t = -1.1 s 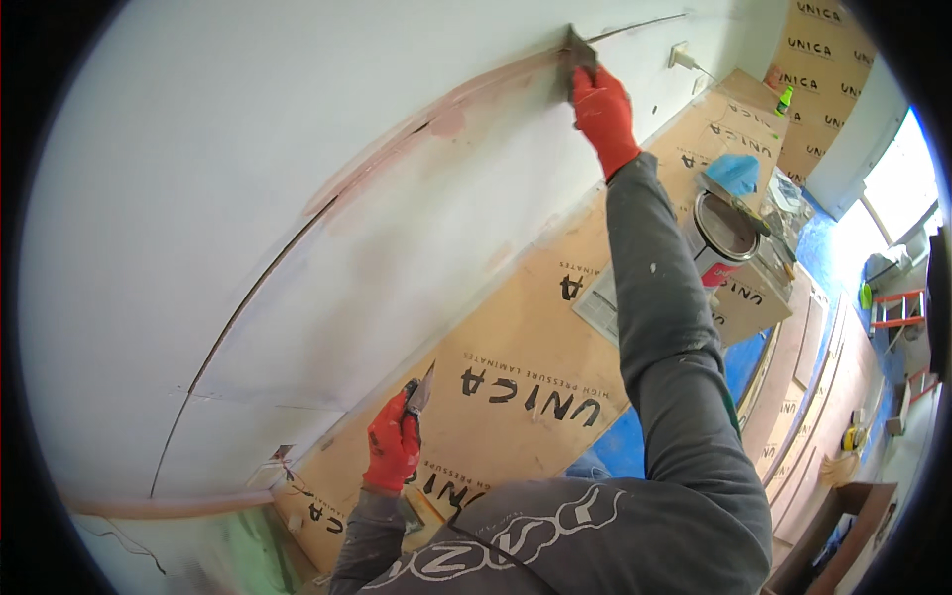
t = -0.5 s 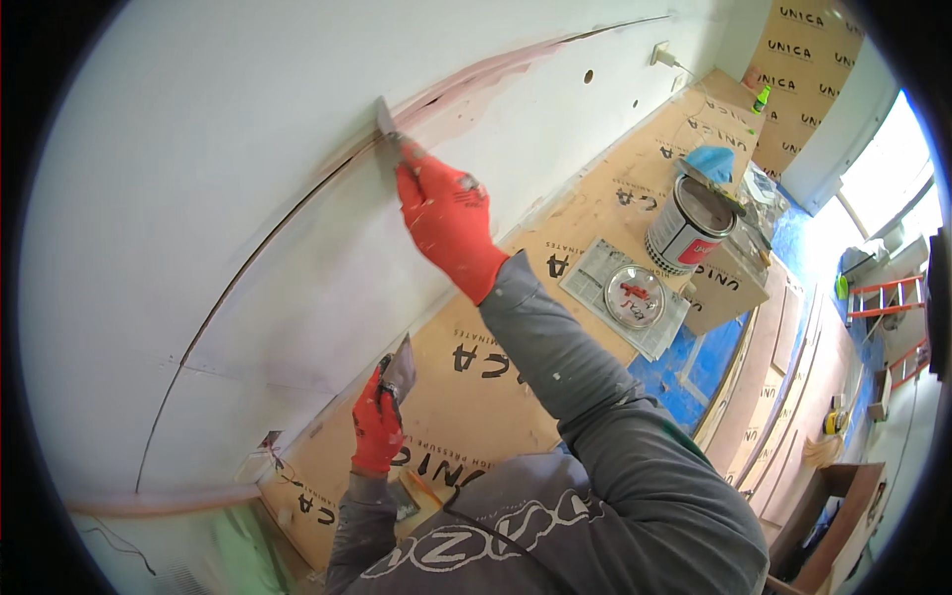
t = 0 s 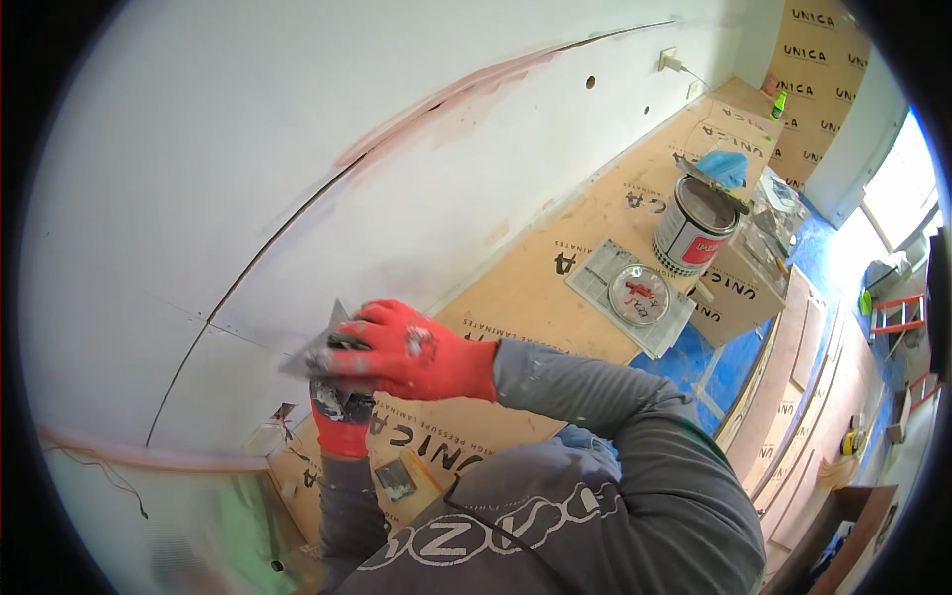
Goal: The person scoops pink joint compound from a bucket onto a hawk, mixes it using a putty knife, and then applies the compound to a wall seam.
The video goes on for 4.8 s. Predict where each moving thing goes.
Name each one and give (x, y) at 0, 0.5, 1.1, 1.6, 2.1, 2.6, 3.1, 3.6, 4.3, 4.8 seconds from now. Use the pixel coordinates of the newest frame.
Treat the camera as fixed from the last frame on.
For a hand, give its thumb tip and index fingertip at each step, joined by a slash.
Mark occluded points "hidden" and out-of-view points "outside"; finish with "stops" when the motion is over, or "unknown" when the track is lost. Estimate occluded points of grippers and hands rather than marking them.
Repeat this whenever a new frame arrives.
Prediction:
wide metal putty scraper: (317, 350) (571, 102) (586, 85) (569, 84) (446, 240) (460, 300) (482, 295) (503, 311) (497, 308) (502, 290)
wide metal putty scraper with stained grip: (342, 390) (309, 374) (350, 362) (351, 363) (341, 339) (377, 335) (486, 396) (485, 360) (404, 320) (458, 336)
left hand: (357, 361)/(352, 339) (336, 391)/(280, 370) (345, 374)/(320, 346) (334, 373)/(318, 348) (333, 359)/(314, 334) (354, 358)/(338, 343) (448, 417)/(432, 369) (437, 365)/(445, 344) (420, 364)/(380, 352) (453, 371)/(436, 339)
right hand: (367, 372)/(321, 356) (566, 121)/(569, 108) (585, 98)/(578, 96) (562, 102)/(561, 105) (470, 256)/(456, 225) (476, 306)/(458, 310) (487, 261)/(475, 276) (493, 301)/(483, 291) (522, 297)/(517, 287) (519, 300)/(514, 283)

